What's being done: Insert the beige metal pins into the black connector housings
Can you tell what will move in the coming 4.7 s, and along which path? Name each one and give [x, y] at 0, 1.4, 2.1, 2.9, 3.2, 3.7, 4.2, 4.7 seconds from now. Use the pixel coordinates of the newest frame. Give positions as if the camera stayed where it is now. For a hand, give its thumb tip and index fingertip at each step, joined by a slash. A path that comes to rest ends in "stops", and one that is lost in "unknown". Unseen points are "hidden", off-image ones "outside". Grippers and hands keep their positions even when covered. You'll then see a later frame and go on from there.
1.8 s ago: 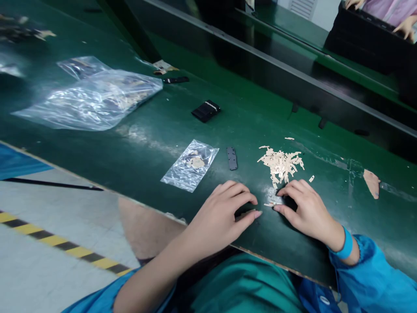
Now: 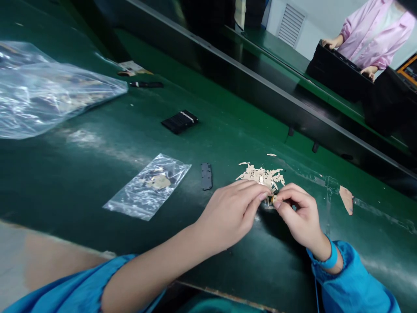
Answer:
small beige-backed black strip: [272, 199] [269, 205] [270, 209] [276, 210] [274, 208] [268, 199] stops
left hand: [258, 191]/[267, 195] [263, 206]/[265, 213] [262, 209]/[266, 218] [259, 198]/[274, 206] [255, 197]/[272, 201] [266, 196]/[271, 204] [264, 203]/[269, 210] [264, 205]/[268, 212]
right hand: [276, 202]/[274, 208] [274, 206]/[270, 213] [275, 204]/[272, 210] [278, 213]/[275, 216] [273, 214]/[270, 222] [266, 204]/[265, 208] [273, 200]/[274, 204] [270, 201]/[273, 203]

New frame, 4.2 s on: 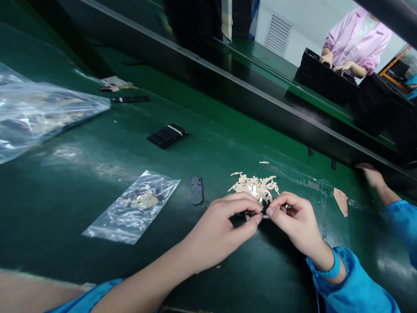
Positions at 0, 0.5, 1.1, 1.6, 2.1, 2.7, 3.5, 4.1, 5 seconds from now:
black plastic connector housing: [197, 190] [197, 190] [197, 190] [197, 190] [214, 197] [232, 204] [252, 216] stops
small beige-backed black strip: [265, 211] [263, 213] [269, 213] [262, 224] [264, 223] [255, 224] [258, 217] stops
left hand: [257, 214]/[262, 221] [257, 216]/[262, 224] [263, 218]/[260, 218] [266, 217]/[256, 225] [240, 197]/[237, 197] [232, 209]/[237, 190] [247, 227]/[253, 199] [245, 229]/[255, 200] [246, 230]/[257, 200]
right hand: [266, 210]/[268, 214] [264, 212]/[267, 213] [267, 212]/[273, 214] [261, 221]/[264, 222] [261, 218]/[262, 221] [255, 218]/[256, 220] [258, 210]/[258, 213] [256, 212]/[259, 214] [256, 213]/[259, 215]

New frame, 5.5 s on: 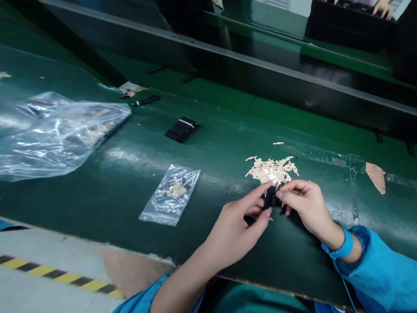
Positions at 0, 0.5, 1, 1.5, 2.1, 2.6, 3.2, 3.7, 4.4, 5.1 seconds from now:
right hand: [274, 196]/[279, 197] [272, 197]/[277, 196] [271, 199]/[277, 196] [273, 198]/[278, 196] [273, 197]/[278, 196] [274, 199]/[278, 195] [273, 200]/[278, 196] [268, 203]/[275, 200] [271, 205]/[279, 205] [270, 204]/[276, 202]

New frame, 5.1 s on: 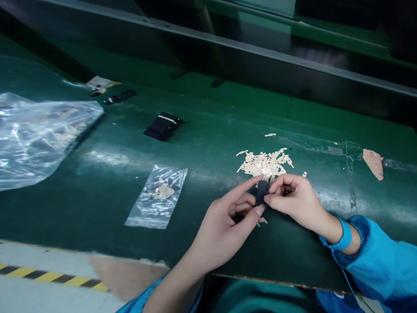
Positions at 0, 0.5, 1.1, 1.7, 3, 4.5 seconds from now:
black plastic connector housing: [261, 194] [262, 196] [262, 197] [261, 201] [265, 208] hidden
left hand: [262, 208]/[264, 178] [262, 209]/[264, 179] [261, 200]/[264, 181] [261, 205]/[268, 190] [261, 212]/[272, 201] [236, 227]/[236, 239]
right hand: [264, 200]/[270, 197] [260, 199]/[271, 195] [263, 196]/[268, 204] [258, 201]/[275, 205] [269, 191]/[280, 194] [248, 227]/[249, 229]

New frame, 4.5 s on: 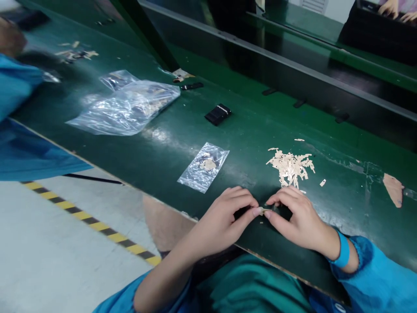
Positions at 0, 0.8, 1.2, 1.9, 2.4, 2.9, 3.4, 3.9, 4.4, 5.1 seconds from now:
small beige-backed black strip: [263, 211] [278, 197] [279, 194] [296, 186] [295, 187] [298, 187] [298, 188] [296, 185] [300, 189] [301, 183]
left hand: [260, 208]/[256, 218] [272, 193]/[269, 204] [271, 198]/[271, 193] [291, 186]/[302, 191] [282, 177]/[285, 182] [293, 186]/[292, 193] [293, 190]/[297, 195] [288, 186]/[293, 192] [299, 190]/[292, 197] [296, 187]/[299, 194]
right hand: [268, 211]/[268, 214] [283, 196]/[280, 204] [285, 196]/[283, 202] [299, 187]/[292, 194] [303, 190]/[298, 198] [304, 187]/[299, 196] [302, 190]/[295, 194] [306, 181]/[301, 188] [299, 191]/[300, 191] [303, 187]/[299, 175]

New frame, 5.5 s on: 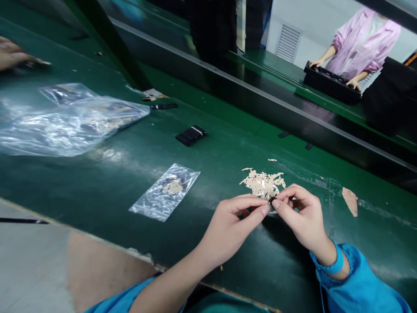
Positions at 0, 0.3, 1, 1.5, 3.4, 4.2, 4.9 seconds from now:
small beige-backed black strip: [272, 204] [274, 205] [266, 209] [266, 214] [270, 207] stops
banded stack of black housings: [191, 135] [191, 135] [191, 135] [191, 135] [207, 153] [214, 173] [226, 173]
left hand: [268, 209]/[271, 214] [272, 208]/[275, 204] [270, 203]/[263, 211] [271, 207]/[261, 212] [211, 157]/[206, 152] [202, 170]/[212, 158] [227, 168]/[218, 172]
right hand: [273, 202]/[275, 204] [276, 201]/[276, 205] [265, 211]/[267, 214] [264, 216]/[268, 217] [268, 207]/[268, 211] [270, 205]/[271, 210] [269, 203]/[271, 206]

